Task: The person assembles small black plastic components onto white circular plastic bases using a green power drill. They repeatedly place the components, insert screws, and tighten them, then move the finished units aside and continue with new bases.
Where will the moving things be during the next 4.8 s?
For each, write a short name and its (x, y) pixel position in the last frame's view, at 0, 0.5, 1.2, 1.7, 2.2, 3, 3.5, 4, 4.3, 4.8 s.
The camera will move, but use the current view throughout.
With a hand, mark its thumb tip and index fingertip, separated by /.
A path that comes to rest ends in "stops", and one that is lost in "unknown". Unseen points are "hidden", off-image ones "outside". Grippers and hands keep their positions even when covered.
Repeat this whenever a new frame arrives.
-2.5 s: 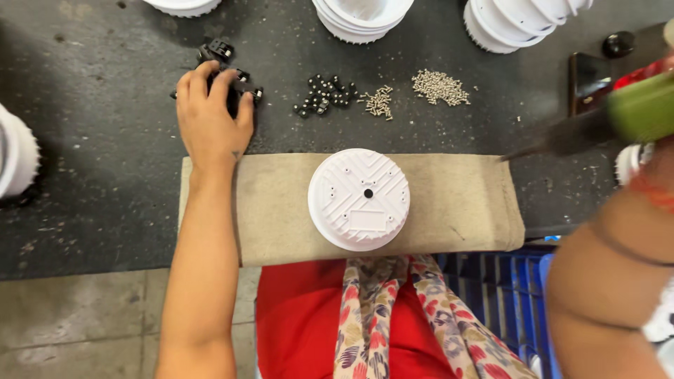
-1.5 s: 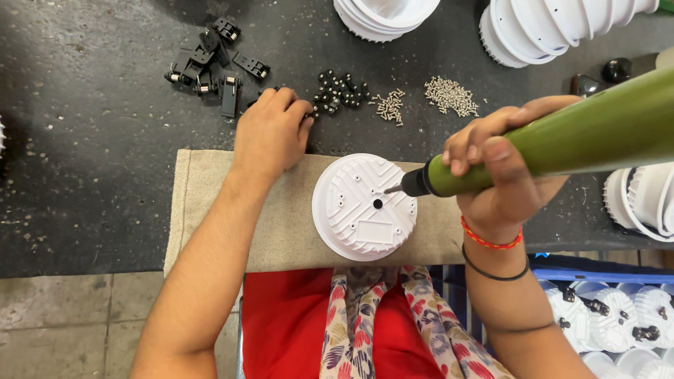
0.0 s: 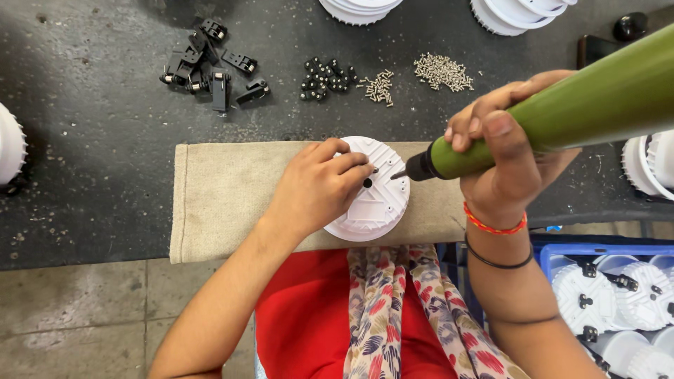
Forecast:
white circular plastic base: (366, 192) (367, 191) (364, 189) (365, 189) (366, 188) (366, 172) (330, 181) stops
green power drill: (553, 116) (538, 109) (532, 107) (516, 107) (509, 114) (560, 99) outside stops
small black oval clamp: (372, 171) (369, 169) (359, 164) stops
black plastic hinge bracket: (253, 93) (253, 93) (253, 93) (253, 93) (253, 93) (253, 93) (253, 93) (262, 112) (272, 122) (273, 115)
left hand: (360, 180)/(368, 169) (359, 179)/(365, 177) (354, 170)/(361, 157) (345, 166)/(351, 150) (350, 165)/(355, 151) (407, 206)/(376, 144) (315, 133)/(304, 105) (269, 118)/(260, 99) (286, 127)/(272, 108) (268, 122)/(269, 105)
right hand: (498, 110)/(521, 97) (479, 98)/(504, 86) (481, 98)/(511, 81) (482, 97)/(512, 77) (477, 109)/(505, 82) (579, 111)/(555, 70) (457, 139)/(425, 143) (393, 164)/(391, 165) stops

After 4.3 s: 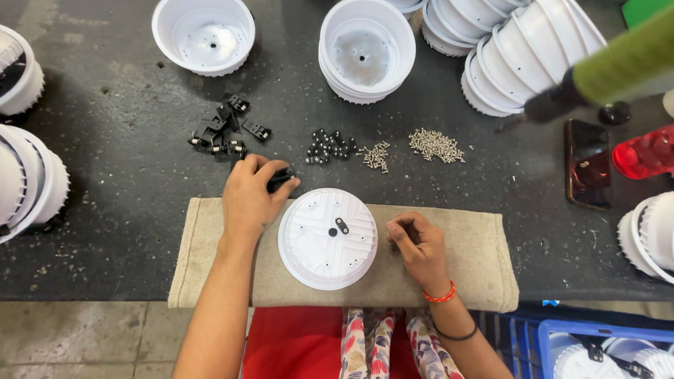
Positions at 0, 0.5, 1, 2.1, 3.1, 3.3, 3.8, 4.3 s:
black plastic hinge bracket: (280, 179) (282, 173) (282, 176) (282, 175) (277, 165) (315, 208) (377, 285) (371, 310)
left hand: (295, 182)/(283, 165) (279, 176)/(281, 162) (284, 180)/(277, 172) (285, 178)/(276, 172) (282, 169)/(272, 163) (299, 225)/(296, 212) (369, 317)/(359, 284) (375, 324)/(372, 294)
right hand: (393, 226)/(393, 226) (391, 224)/(391, 226) (387, 222)/(389, 225) (384, 220)/(385, 222) (385, 218)/(387, 221) (394, 246)/(393, 244) (378, 298)/(377, 275) (363, 319)/(370, 280)

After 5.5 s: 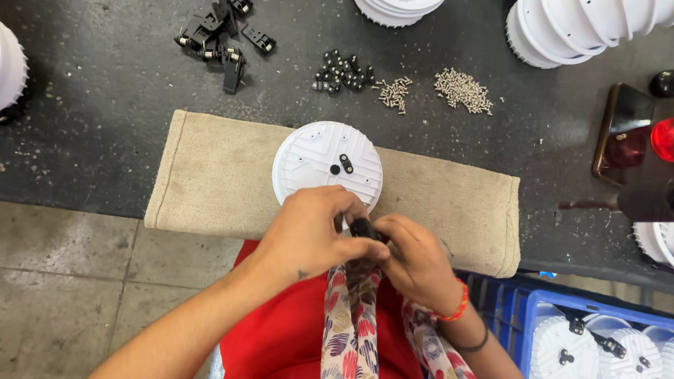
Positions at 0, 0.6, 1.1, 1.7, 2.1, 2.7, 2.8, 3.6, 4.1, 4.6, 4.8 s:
white circular plastic base: (327, 172) (331, 176) (342, 162) (342, 165) (342, 166) (343, 166) (344, 166) stops
black plastic hinge bracket: (365, 231) (358, 219) (356, 210) (354, 214) (354, 214) (357, 210) (359, 210) (365, 208) (363, 207) stops
small silver screw: hidden hidden hidden hidden hidden hidden (430, 125) (360, 196) stops
left hand: (376, 253)/(354, 224) (377, 224)/(337, 161) (369, 221)/(344, 161) (362, 227)/(341, 170) (362, 227)/(341, 170) (366, 223)/(346, 166) (367, 223)/(347, 166) (369, 225)/(355, 165) (369, 225)/(351, 163) (366, 220)/(349, 160) (365, 218)/(349, 162)
right hand: (377, 248)/(376, 230) (364, 254)/(375, 255) (347, 243)/(367, 251) (443, 148)/(438, 141) (453, 111)/(453, 103) (440, 119)/(442, 111) (435, 122)/(437, 114) (384, 202)/(378, 194) (375, 198)/(374, 192) (373, 196)/(374, 191) (381, 199)/(382, 190)

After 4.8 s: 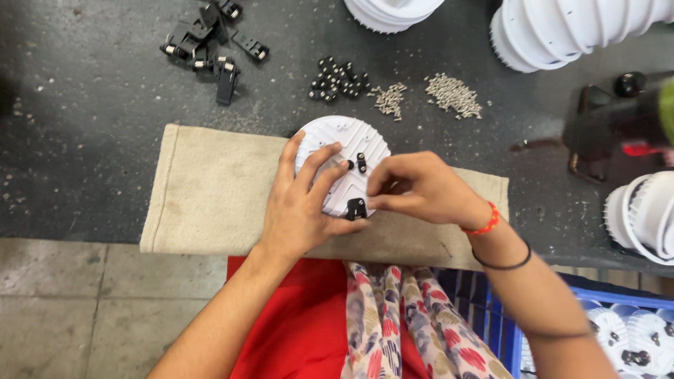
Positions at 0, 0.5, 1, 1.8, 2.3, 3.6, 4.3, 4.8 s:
white circular plastic base: (341, 167) (337, 168) (329, 171) (340, 170) (341, 168) (344, 164) (352, 162) (356, 160)
green power drill: (627, 124) (627, 124) (627, 124) (627, 124) (627, 124) (625, 186) (557, 172) (552, 170)
black plastic hinge bracket: (356, 208) (349, 209) (340, 209) (354, 210) (358, 213) (359, 206) (370, 204) (375, 202)
small silver screw: hidden hidden hidden (374, 186) (355, 205) (346, 204) stops
left hand: (361, 222)/(344, 167) (355, 221)/(335, 167) (346, 221)/(327, 171) (361, 223)/(340, 168) (361, 225)/(345, 167) (365, 218)/(344, 164) (379, 220)/(357, 162) (384, 219)/(362, 157)
right hand: (376, 203)/(377, 193) (422, 108)/(426, 101) (409, 122)/(409, 118) (386, 191)/(397, 183) (360, 203)/(368, 192) (476, 261)/(499, 234) (504, 155)/(561, 129) (501, 157)/(555, 135)

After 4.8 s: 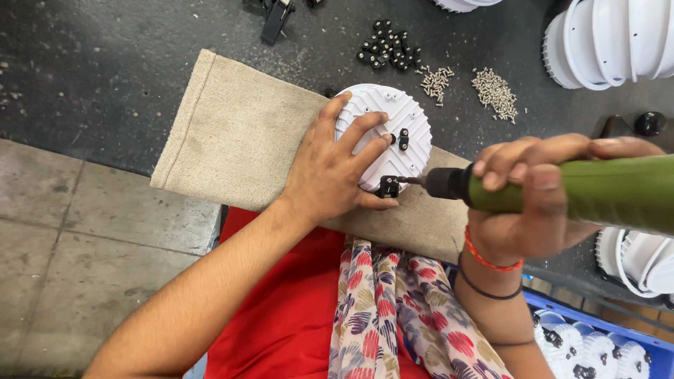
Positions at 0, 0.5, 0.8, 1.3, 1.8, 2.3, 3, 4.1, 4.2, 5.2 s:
white circular plastic base: (379, 139) (379, 138) (379, 140) (378, 138) (381, 137) (373, 139) (356, 126) (370, 146) stops
green power drill: (563, 189) (564, 182) (566, 176) (562, 176) (553, 167) (567, 147) (628, 180) (559, 176) (559, 176) (575, 193)
black plastic hinge bracket: (389, 186) (390, 186) (390, 187) (389, 185) (389, 186) (382, 183) (342, 166) (372, 187) (374, 187) (379, 185)
left hand: (393, 205)/(387, 138) (397, 206)/(388, 138) (395, 205)/(386, 140) (392, 202)/(386, 139) (394, 202)/(388, 137) (397, 198)/(377, 138) (345, 175)/(329, 166) (371, 196)/(365, 230) (374, 196)/(368, 230) (378, 194)/(371, 228)
right hand: (546, 164)/(605, 153) (522, 158)/(583, 141) (514, 158)/(580, 126) (521, 155)/(591, 130) (491, 149)/(560, 122) outside/(620, 112) outside outside/(580, 157) outside/(576, 159) outside/(652, 178)

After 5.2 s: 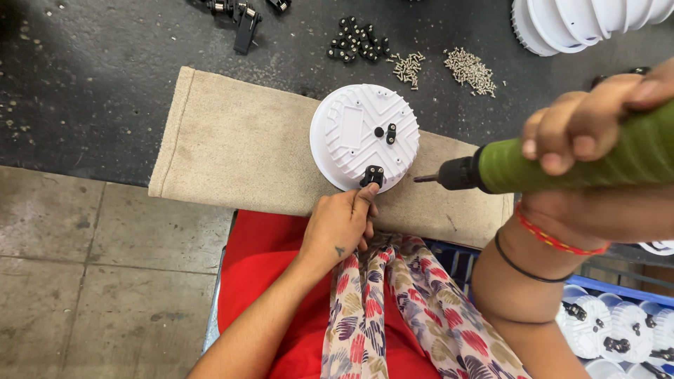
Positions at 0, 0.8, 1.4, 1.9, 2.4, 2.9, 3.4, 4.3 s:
white circular plastic base: (364, 139) (367, 138) (368, 137) (358, 116) (313, 141) (336, 160) (343, 165) (342, 157)
green power drill: (569, 158) (539, 143) (543, 118) (587, 160) (653, 142) outside stops
black plastic hinge bracket: (373, 177) (374, 178) (374, 176) (332, 150) (283, 119) (334, 118) (347, 105) (347, 105)
left hand: (373, 186)/(371, 221) (375, 185)/(373, 221) (376, 184)/(373, 218) (363, 178)/(338, 166) (262, 81)/(272, 98) (341, 104)/(335, 106) (354, 170)/(337, 136) (342, 155)/(336, 128)
right hand: outside/(630, 126) outside/(556, 128) outside/(519, 113) (657, 174)/(561, 128) (612, 200)/(547, 147) (543, 179)/(490, 129) (402, 155)/(398, 150) (389, 155)/(391, 150)

